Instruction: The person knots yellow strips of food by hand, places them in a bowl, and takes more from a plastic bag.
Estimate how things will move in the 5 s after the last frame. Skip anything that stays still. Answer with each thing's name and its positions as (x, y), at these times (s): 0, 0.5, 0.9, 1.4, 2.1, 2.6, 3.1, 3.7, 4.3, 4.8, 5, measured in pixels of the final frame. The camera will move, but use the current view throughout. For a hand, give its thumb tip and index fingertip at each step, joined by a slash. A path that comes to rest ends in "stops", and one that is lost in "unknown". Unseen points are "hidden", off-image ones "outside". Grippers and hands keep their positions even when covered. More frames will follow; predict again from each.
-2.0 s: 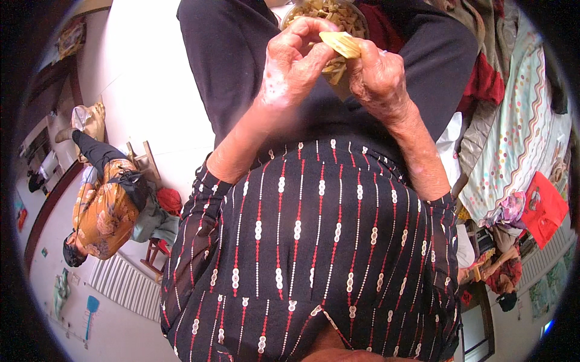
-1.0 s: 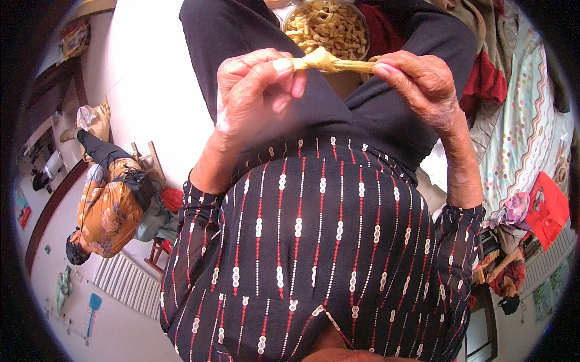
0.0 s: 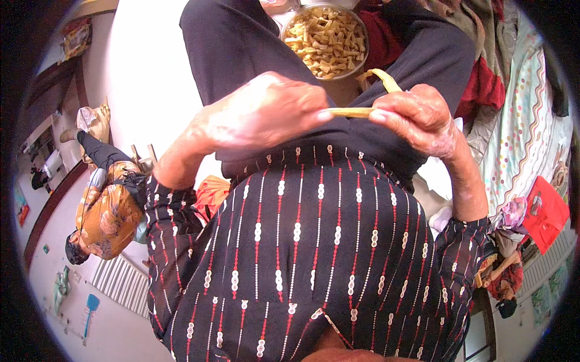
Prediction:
yellow tofu skin strip: (355, 112) (399, 35) (405, 12) (410, 34) (376, 34) (332, 96) (290, 95) (261, 64) (331, 38) (343, 31) (350, 37)
left hand: (324, 116)/(311, 113) outside outside outside (315, 27)/(316, 20) (311, 99)/(323, 89) (272, 94)/(282, 81) (174, 51)/(191, 69) (323, 56)/(333, 42) (329, 61)/(340, 48) (330, 50)/(330, 37)
right hand: (377, 117)/(375, 111) outside outside outside (384, 43)/(379, 44) (337, 103)/(340, 101) (301, 108)/(307, 103) (301, 80)/(305, 84) (334, 53)/(328, 66) (351, 42)/(336, 58) (358, 37)/(342, 41)

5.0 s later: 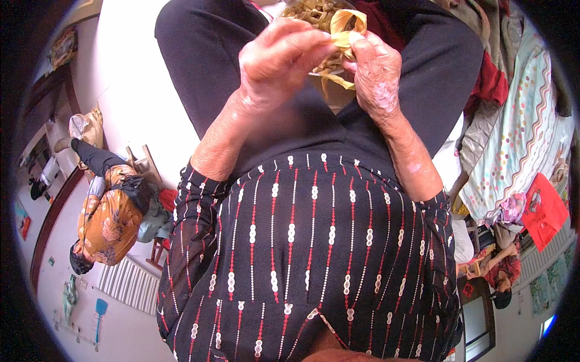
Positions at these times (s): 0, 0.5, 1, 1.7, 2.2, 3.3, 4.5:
yellow tofu skin strip: (345, 34) (337, 33) (335, 36) (339, 31) (335, 39) (339, 46) (337, 87)
left hand: (325, 49)/(325, 36) (316, 25)/(319, 21) (321, 28)/(327, 19) (327, 37)/(330, 31) (320, 35)/(341, 25) (328, 43)/(344, 58) (292, 87)/(291, 99)
right hand: (353, 35)/(338, 39) (342, 42)/(335, 44) (335, 47)/(330, 49) (337, 45)/(327, 43) (336, 50)/(332, 51) (348, 62)/(360, 56) (364, 101)/(366, 93)

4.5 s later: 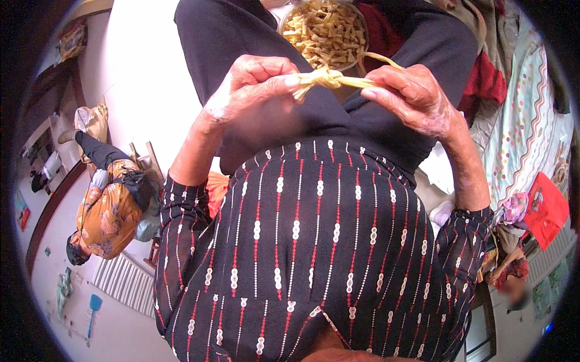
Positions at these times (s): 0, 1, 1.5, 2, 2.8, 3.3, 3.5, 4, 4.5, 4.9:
yellow tofu skin strip: (343, 81) (357, 85) outside (396, 5) (409, 10) (369, 108) (354, 106) (351, 121) (291, 105) (301, 128)
left hand: (296, 80)/(295, 93) (334, 82)/(332, 80) outside outside (356, 8)/(343, 16) (340, 27)/(342, 21) (345, 24)/(351, 16) (324, 117)/(336, 106) (258, 97)/(273, 81) (278, 135)/(266, 130)
right hand: (370, 95)/(371, 88) (381, 98)/(377, 91) outside outside (418, 20)/(410, 27) (376, 121)/(376, 121) (361, 116)/(361, 119) (344, 128)/(345, 121) (311, 119)/(322, 117) (315, 132)/(324, 129)

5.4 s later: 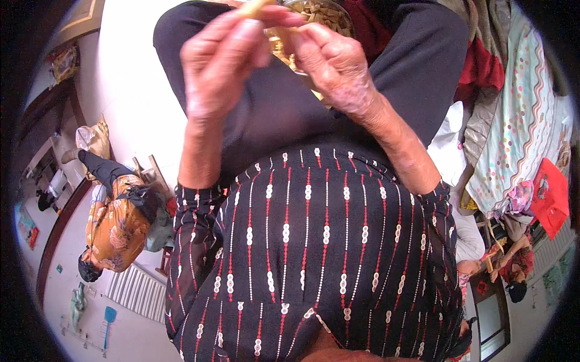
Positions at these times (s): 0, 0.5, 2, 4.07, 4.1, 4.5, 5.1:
yellow tofu skin strip: (279, 36) (327, 34) (320, 39) (336, 120) (336, 121) (329, 103) (330, 155)
left hand: (251, 27)/(273, 15) (321, 57)/(329, 42) (310, 42)/(318, 31) (302, 125)/(290, 138) (300, 126)/(288, 138) (295, 123)/(296, 103) (295, 164)/(291, 158)
right hand: (294, 43)/(285, 40) (324, 44)/(321, 63) (321, 49)/(307, 45) (354, 132)/(354, 107) (356, 130)/(356, 109) (355, 115)/(347, 104) (352, 158)/(351, 152)

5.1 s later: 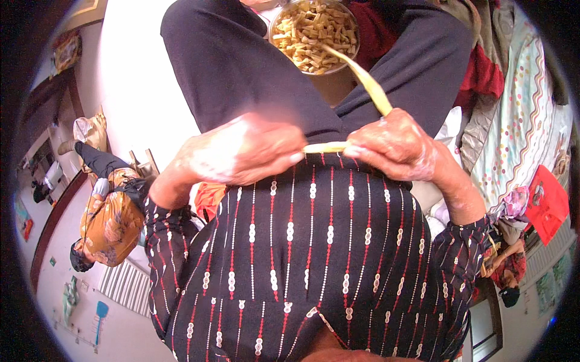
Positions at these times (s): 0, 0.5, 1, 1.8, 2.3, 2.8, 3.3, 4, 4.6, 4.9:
yellow tofu skin strip: (333, 147) outside (389, 10) outside (418, 35) (351, 87) (297, 66) (294, 52) (328, 31) (339, 27)
left hand: (299, 153)/(295, 147) outside outside (337, 9)/(333, 21) (334, 16)/(334, 11) (333, 97)/(342, 83) (262, 60)/(266, 54) (225, 52)/(232, 71) (315, 57)/(333, 41) (326, 56)/(341, 43)
right hand: (354, 151)/(353, 145) outside outside (414, 7)/(408, 12) (420, 49)/(412, 48) (347, 103)/(347, 103) (326, 79)/(330, 85) (329, 66)/(331, 82) (337, 45)/(321, 52) (342, 38)/(332, 52)

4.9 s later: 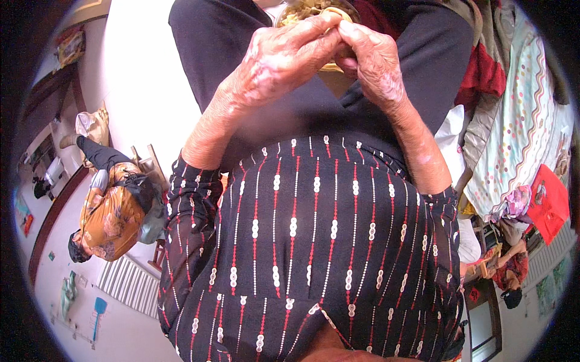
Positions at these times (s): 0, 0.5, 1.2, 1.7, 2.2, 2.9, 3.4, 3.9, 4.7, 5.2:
yellow tofu skin strip: (337, 16) (335, 30) (334, 33) (331, 32) (331, 47) (338, 40) (332, 77) (325, 65) (348, 85) (342, 112)
left hand: (325, 46)/(340, 33) (301, 28)/(303, 18) (318, 29)/(327, 29) (317, 32)/(335, 28) (308, 32)/(341, 31) (331, 50)/(341, 68) (319, 81)/(318, 92) (319, 92)/(326, 45) (325, 93)/(322, 85) (308, 106)/(295, 113)
right hand: (341, 27)/(331, 41) (339, 36)/(326, 32) (332, 44)/(321, 44) (332, 47)/(330, 48) (339, 50)/(326, 38) (337, 59)/(342, 42) (357, 86)/(360, 70) (359, 69)/(359, 71) (380, 90)/(374, 85) (372, 115)/(373, 111)

